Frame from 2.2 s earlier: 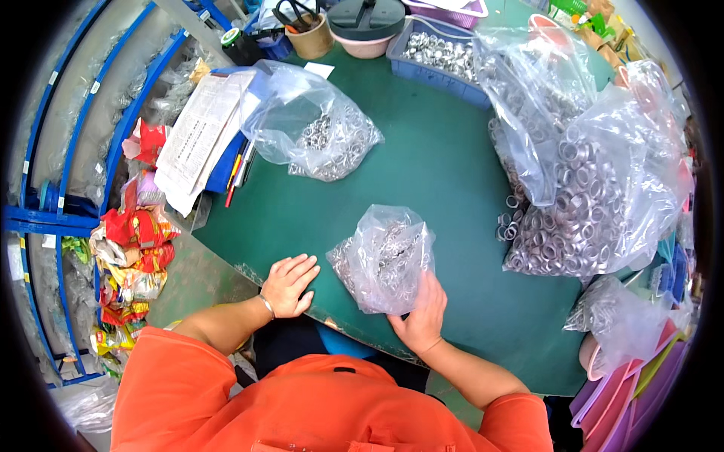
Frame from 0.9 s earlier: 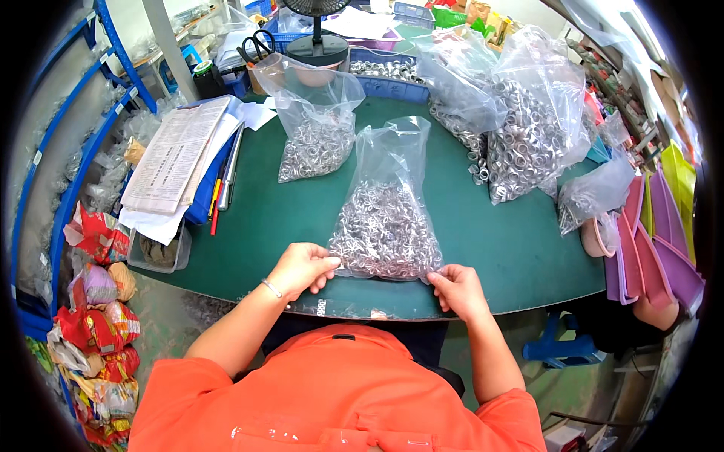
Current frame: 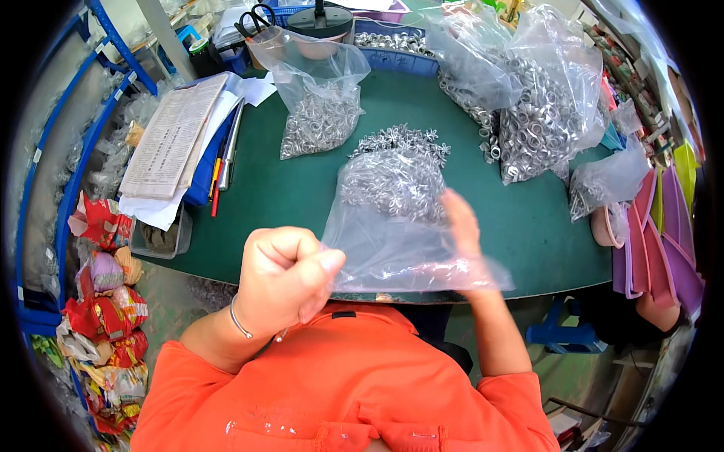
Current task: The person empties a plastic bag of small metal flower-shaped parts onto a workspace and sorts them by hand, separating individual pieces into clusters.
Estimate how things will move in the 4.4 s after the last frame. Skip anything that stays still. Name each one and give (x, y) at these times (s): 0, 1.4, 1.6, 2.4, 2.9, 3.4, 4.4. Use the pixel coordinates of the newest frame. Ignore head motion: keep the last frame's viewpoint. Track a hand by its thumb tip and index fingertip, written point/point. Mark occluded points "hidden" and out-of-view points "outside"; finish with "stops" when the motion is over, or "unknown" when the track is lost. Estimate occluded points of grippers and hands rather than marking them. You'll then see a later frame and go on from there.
clear plastic bag: (396, 226) (418, 145) (446, 130) (426, 107) (438, 114) (438, 114) (438, 132)
pile of metal flower parts: (395, 175) (383, 204) (383, 204) (383, 204) (380, 196) (385, 208) (373, 208)
left hand: (334, 252)/(298, 289) (402, 148)/(404, 137) (390, 127)/(388, 129) (406, 99)/(393, 88) (377, 119)/(397, 140) (381, 215)/(381, 211) (404, 146)/(402, 140)
right hand: (413, 270)/(442, 197) (450, 180)/(469, 151) (505, 138)/(494, 134) (433, 142)/(430, 138) (414, 170)/(404, 163) (463, 192)/(455, 184) (447, 170)/(451, 163)

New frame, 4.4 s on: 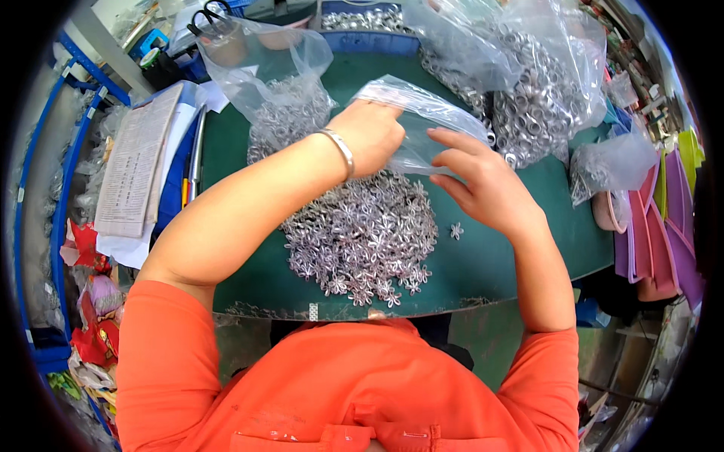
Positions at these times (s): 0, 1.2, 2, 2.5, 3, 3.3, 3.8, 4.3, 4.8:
clear plastic bag: (424, 124) (419, 145) stops
horseshoe-shaped metal ring: hidden hidden (406, 259) (406, 264) (499, 254) (493, 258) stops
small metal flower: hidden (369, 312) (371, 296) (372, 296) (372, 297) (372, 297) (374, 296) (360, 294) (346, 292)
left hand: (386, 144)/(384, 136) (341, 277)/(387, 292) (330, 262)/(383, 267) (323, 261)/(381, 267) unknown
right hand: (438, 172)/(442, 165) (383, 313)/(386, 302) (416, 272)/(425, 257) (406, 267)/(410, 254) (501, 250)/(503, 245) (467, 270)/(467, 265) (378, 298)/(378, 289) (426, 286)/(425, 279) (414, 300)/(415, 292)

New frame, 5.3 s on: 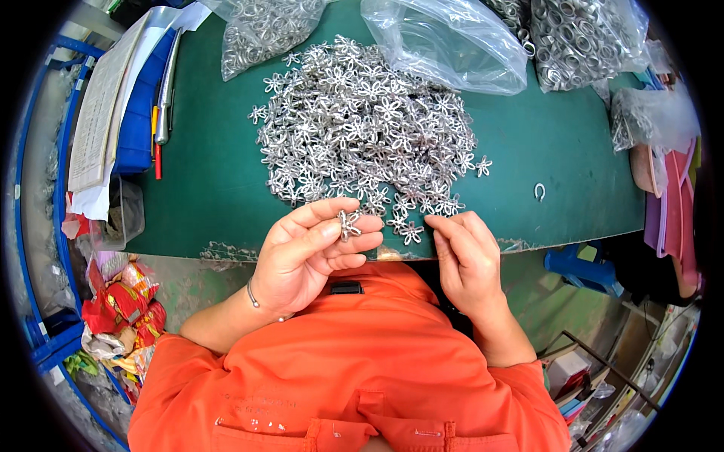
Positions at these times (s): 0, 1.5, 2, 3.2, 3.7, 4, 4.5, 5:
small metal flower: (347, 225) (357, 243) (328, 250) hidden hidden hidden hidden hidden
small metal flower: (412, 233) (415, 242) (456, 236) (431, 231) (439, 224) (439, 224) hidden hidden
small metal flower: hidden hidden hidden hidden (346, 207) (345, 209) (318, 208) (307, 205)
small metal flower: hidden hidden hidden (383, 218) (383, 218) (383, 218) (384, 218) (396, 226)
left hand: (326, 222)/(352, 196) (345, 258)/(339, 253) (326, 244)/(325, 234) (332, 225)/(332, 218) (344, 229)/(348, 224) (346, 227)/(342, 224) (298, 192)/(313, 200) (281, 182)/(311, 194)
right hand: (437, 233)/(435, 219) (422, 255)/(436, 249) (460, 223)/(453, 211) (441, 222)/(437, 225) (449, 212)/(441, 215) (450, 214)/(439, 216) (393, 229)/(397, 217) (415, 224)/(417, 217)

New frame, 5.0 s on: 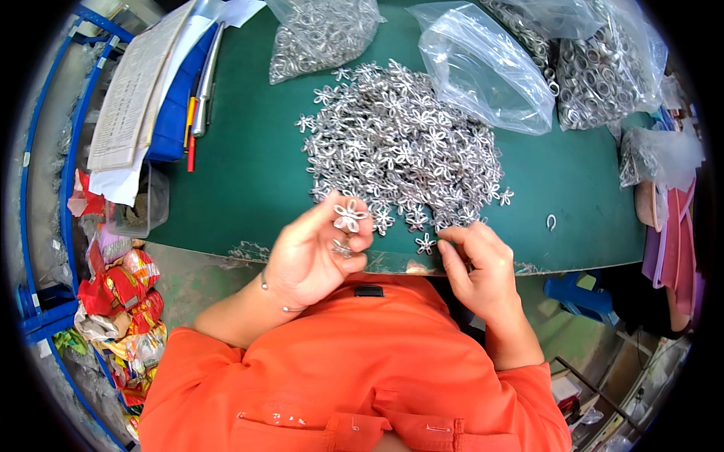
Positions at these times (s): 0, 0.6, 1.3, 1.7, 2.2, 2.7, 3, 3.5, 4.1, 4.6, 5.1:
small metal flower: (425, 243) (425, 247) (433, 249) (433, 247) (462, 227) hidden hidden hidden hidden hidden hidden
small metal flower: hidden hidden (403, 246) (407, 245) (409, 229) (393, 239) (371, 230) hidden hidden hidden hidden
small metal flower: hidden hidden hidden hidden hidden (439, 244) (435, 249) (489, 251) (505, 264) hidden hidden
left hand: (325, 192)/(357, 206) (410, 235)/(417, 221) (387, 249)/(395, 239) (395, 253)/(399, 245) (393, 222)/(400, 231) (380, 223)/(389, 231) (407, 236)/(407, 232) (427, 235)/(428, 229) (412, 237)/(416, 230) (405, 230)/(410, 225) (403, 235)/(410, 231)
right hand: (443, 243)/(445, 237) (426, 258)/(435, 241) (439, 256)/(442, 247) (441, 254)/(440, 248) (464, 233)/(462, 223) (443, 258)/(447, 252) (447, 257)/(450, 248) (499, 245)/(493, 246) (500, 246)/(493, 244) (461, 245)/(465, 243) (475, 247)/(478, 243)

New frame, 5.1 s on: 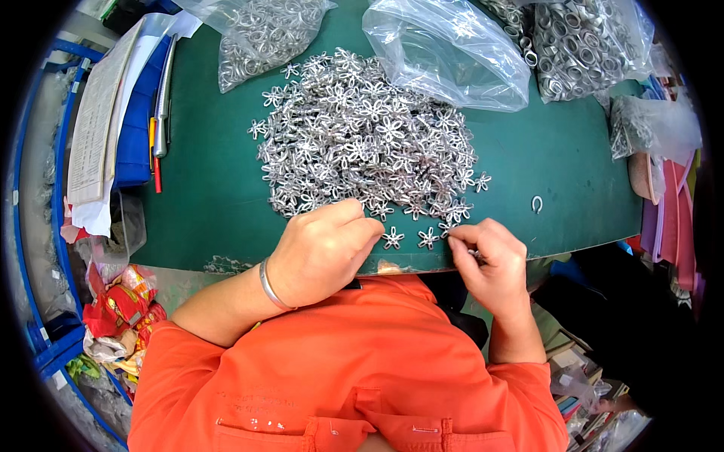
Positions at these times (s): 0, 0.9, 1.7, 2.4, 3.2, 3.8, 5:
small metal flower: (391, 237) (377, 204) (373, 190) (356, 198) hidden hidden hidden
small metal flower: (428, 237) hidden (415, 216) (406, 232) (474, 223) hidden hidden
left hand: (371, 235)/(377, 230) (358, 196)/(373, 203) (354, 185)/(351, 200) (341, 190)/(360, 183) (337, 161)/(364, 165) (377, 138)/(423, 169) (412, 235)/(422, 223)
right hand: (452, 239)/(454, 235) (433, 215)/(437, 201) (420, 222)/(431, 221) (413, 238)/(417, 232) (483, 208)/(468, 221) (430, 187)/(426, 158) (478, 222)/(485, 214)

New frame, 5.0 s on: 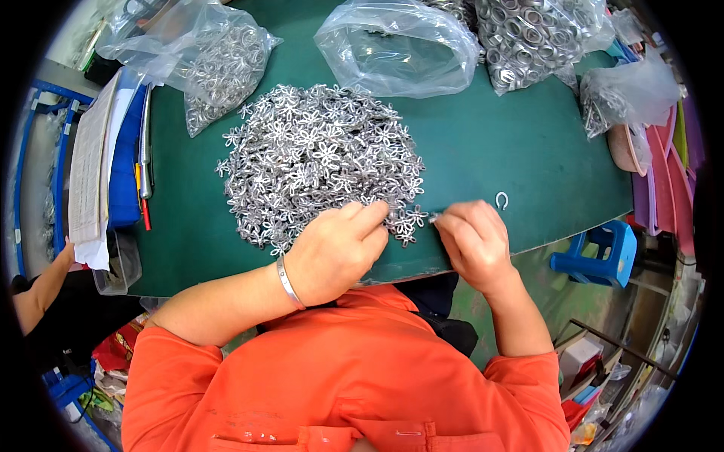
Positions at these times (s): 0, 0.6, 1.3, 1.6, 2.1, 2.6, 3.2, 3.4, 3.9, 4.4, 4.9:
pile of metal flower parts: (320, 164) (307, 127) (310, 110) stops
small metal flower: hidden hidden hidden hidden hidden (302, 214) (295, 215) (290, 211) (312, 254) stops
small metal flower: hidden hidden hidden hidden hidden (359, 223) (359, 224) (358, 225) (358, 221) (370, 231) (337, 251)
left hand: (372, 248)/(379, 236) (342, 180)/(338, 118) (296, 213)/(287, 186) (310, 225)/(308, 210) (296, 205)/(292, 194) (300, 213)/(301, 203) (286, 209)/(299, 207) (281, 204)/(295, 203) (309, 257)/(313, 247) (306, 227)/(308, 222) (312, 246)/(312, 241)
right hand: (440, 227)/(443, 219) (369, 181)/(373, 98) (346, 217)/(324, 198) (376, 222)/(364, 204) (371, 201)/(363, 186) (381, 208)/(378, 198) (369, 229)/(366, 223) (368, 229)/(368, 221) (368, 229)/(366, 220) (375, 216)/(363, 224) (349, 238)/(344, 228)

